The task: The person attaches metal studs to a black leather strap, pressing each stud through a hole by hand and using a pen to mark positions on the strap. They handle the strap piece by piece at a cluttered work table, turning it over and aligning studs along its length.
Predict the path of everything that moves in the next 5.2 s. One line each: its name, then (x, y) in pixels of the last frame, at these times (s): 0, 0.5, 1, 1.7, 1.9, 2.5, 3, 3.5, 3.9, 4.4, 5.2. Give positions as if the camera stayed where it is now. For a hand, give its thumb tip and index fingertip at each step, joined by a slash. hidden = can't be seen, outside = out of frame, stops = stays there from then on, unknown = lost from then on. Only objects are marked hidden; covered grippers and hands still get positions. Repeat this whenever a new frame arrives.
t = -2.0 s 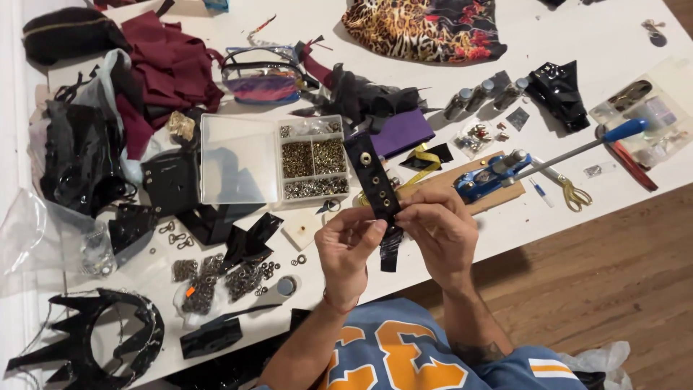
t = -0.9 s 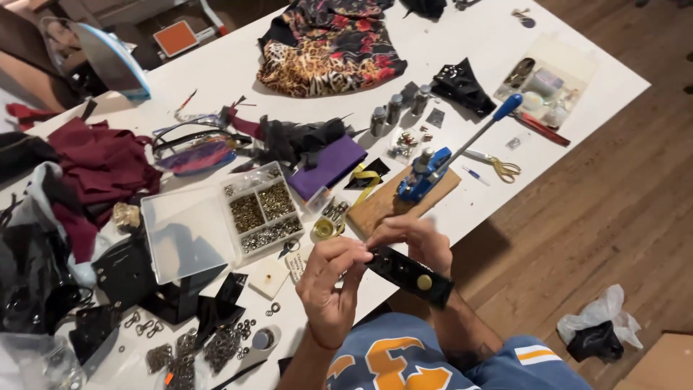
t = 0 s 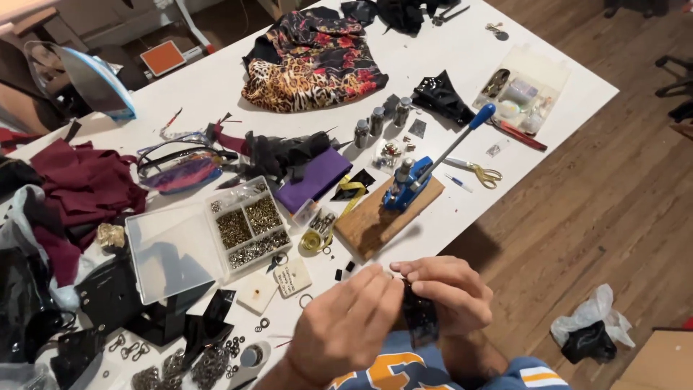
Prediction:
black studded leather strap: (417, 307) (450, 304) (457, 303) (466, 310) (469, 313) (465, 313) (476, 326) (478, 324) (480, 326) (498, 318) (468, 306)
left hand: (392, 294)/(394, 278) (428, 302)/(420, 283) (462, 329)/(475, 327) (464, 324)/(484, 327) (471, 325)/(481, 321) (465, 326)/(478, 328) (459, 317)/(468, 312) (462, 311)/(462, 312) (460, 315)/(465, 316) (473, 301)/(475, 291) (432, 294)/(435, 273)
right hand: (406, 298)/(419, 281) (438, 303)/(456, 285) (487, 324)/(492, 313) (487, 334)/(492, 316) (482, 327)/(490, 310) (478, 334)/(489, 321) (477, 325)/(483, 309) (477, 323)/(484, 306) (473, 315)/(481, 302) (505, 299)/(493, 292) (461, 279)/(455, 259)

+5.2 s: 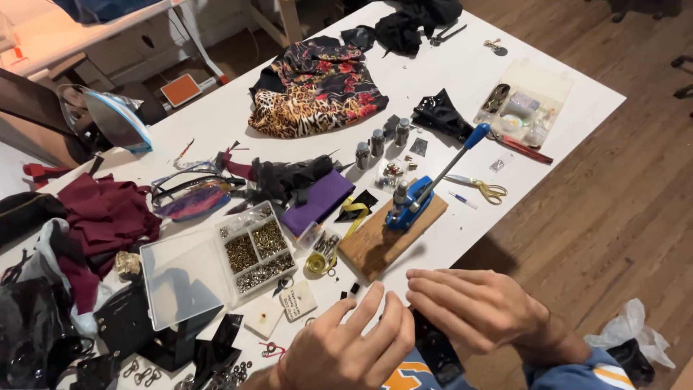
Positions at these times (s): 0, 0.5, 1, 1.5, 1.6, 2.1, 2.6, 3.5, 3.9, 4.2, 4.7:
black studded leather strap: (431, 341) (436, 338) (454, 342) (460, 346) (457, 342) (458, 381) outside outside (372, 376) (321, 386) outside
left hand: (395, 328)/(396, 306) (406, 331)/(403, 299) (420, 317)/(421, 290) (426, 326)/(423, 293) (428, 335)/(425, 298) (441, 379)/outside outside (410, 383)/(400, 378) (362, 365)/(358, 353) (318, 388)/(321, 380) outside
right hand: (427, 311)/(419, 290) (432, 313)/(424, 293) (435, 311)/(438, 294) (438, 307)/(439, 291) (443, 313)/(443, 295) (467, 372)/(468, 350) outside outside (372, 370)/(373, 361) (375, 329)/(375, 324) (381, 308)/(381, 304)

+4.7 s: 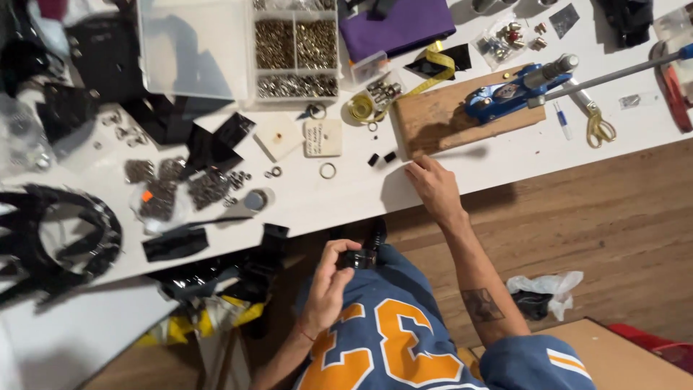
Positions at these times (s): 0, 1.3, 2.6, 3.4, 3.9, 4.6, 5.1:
black studded leather strap: (362, 257) (434, 251) (422, 269) (419, 266) (424, 271) (431, 266) (426, 261)
blue pen-like seam ripper: (562, 119) (540, 287) (493, 357) (494, 348) (502, 357) (499, 343) (487, 326)
left hand: (348, 271)/(355, 249) (445, 275)/(420, 244) (425, 297)/(417, 281) (421, 292)/(411, 280) (421, 290)/(411, 275) (433, 293)/(424, 290) (426, 288)/(412, 288)
right hand: (407, 173)/(409, 169) (522, 263)/(533, 263) (461, 331)/(481, 324) (458, 321)/(482, 321) (460, 321)/(491, 322) (456, 316)/(494, 321) (451, 306)/(479, 305)

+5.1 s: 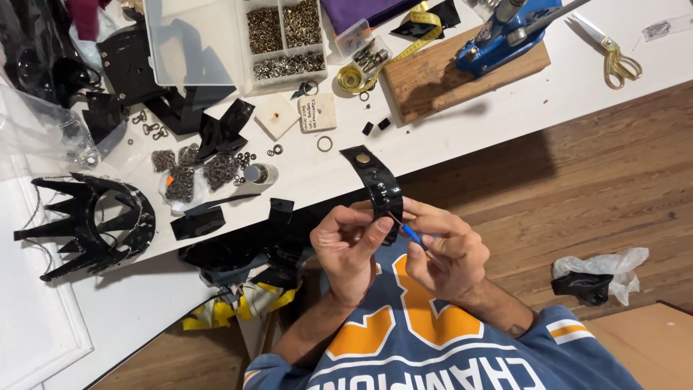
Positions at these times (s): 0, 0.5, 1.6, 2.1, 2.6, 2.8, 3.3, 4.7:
black studded leather strap: (386, 197) (395, 195) (390, 199) (319, 198) (281, 227) (280, 236) (316, 235) (357, 234)
blue pen-like seam ripper: (414, 236) (414, 235) (405, 231) (432, 178) (430, 146) (431, 143) (435, 136) (435, 136)
left hand: (385, 223)/(373, 223) (391, 222)/(384, 220) (395, 217)/(397, 208) (337, 209)/(339, 196) (307, 242)/(306, 229) (322, 247)/(323, 236) (353, 243)/(353, 236) (384, 241)/(375, 236)
right hand: (409, 241)/(435, 238) (405, 241)/(433, 242) (395, 233)/(424, 243) (431, 185)/(443, 178) (412, 148)/(417, 136) (403, 145)/(404, 140) (376, 224)/(373, 217) (396, 234)/(377, 224)

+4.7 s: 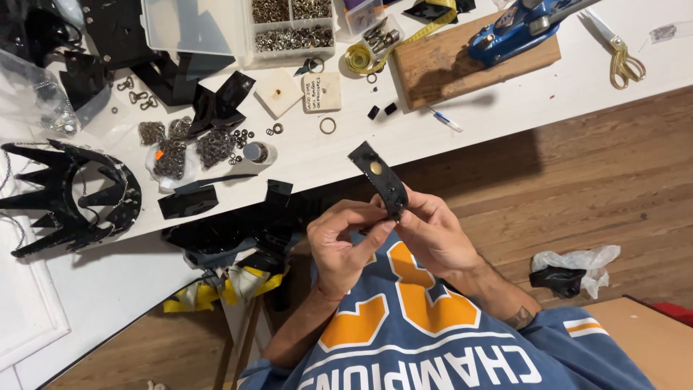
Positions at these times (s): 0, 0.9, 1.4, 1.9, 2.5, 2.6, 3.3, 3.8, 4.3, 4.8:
black studded leather strap: (393, 197) (370, 211) (358, 164) (338, 146) (329, 128) (329, 128) (329, 128) (329, 128) (379, 122) (390, 115)
large metal O-ring: (327, 126) (327, 126) (327, 126) (327, 126) (326, 123) (328, 124) (310, 143) (314, 136) stops
large metal O-ring: (314, 65) (314, 65) (314, 65) (314, 65) (319, 64) (321, 66) (347, 120) (353, 116) stops
small black leather loop: (390, 108) (390, 108) (390, 108) (390, 108) (390, 108) (390, 108) (390, 108) (390, 108) (399, 104) (428, 121)
left hand: (392, 222)/(382, 216) (379, 226)/(377, 206) (331, 193)/(324, 175) (327, 166)/(319, 149) (325, 140)/(325, 129) (324, 137)/(326, 128) (316, 155)/(312, 151) (362, 145)/(357, 136) (398, 113)/(396, 104) (434, 129)/(426, 121)
right hand: (404, 215)/(384, 205) (428, 159)/(405, 166) (461, 138)/(459, 138) (440, 131)/(453, 127) (336, 69)/(326, 68) (336, 67)/(328, 68) (364, 131)/(357, 125) (465, 122)/(470, 114) (452, 136)/(455, 124) (446, 135)/(444, 124)

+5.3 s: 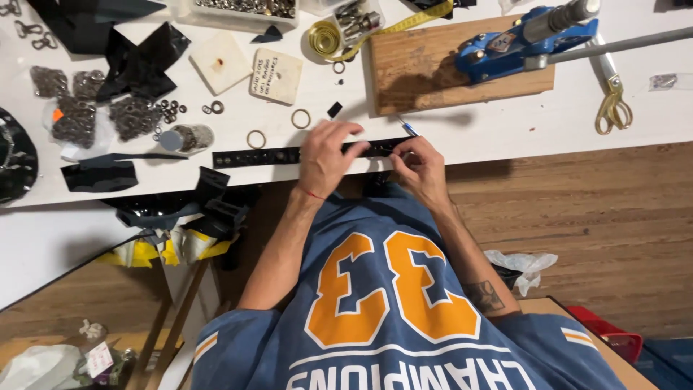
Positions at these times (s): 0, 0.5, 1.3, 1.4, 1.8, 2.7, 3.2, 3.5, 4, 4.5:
black studded leather strap: (303, 154) (300, 153) (307, 153) (307, 154) (311, 149) (311, 142) (313, 139) stops
large metal O-ring: (301, 118) (299, 132) (367, 145) (367, 145) (372, 144) stops
left hand: (364, 143)/(356, 131) (306, 131)/(300, 122) (373, 143)/(368, 134) (372, 147)/(370, 131) (372, 158)/(370, 145) (370, 153)/(370, 141) (367, 153)/(375, 140) (367, 152)/(375, 138) (371, 153)/(375, 140) (375, 146)/(374, 139)
right hand: (392, 157)/(395, 154) (397, 154)/(404, 148) (397, 154)/(400, 146) (397, 154)/(400, 146) (390, 152)/(390, 142) (385, 148)/(390, 139) (383, 146)/(390, 139) (384, 162)/(384, 145) (383, 162)/(385, 145) (383, 147)/(387, 140)

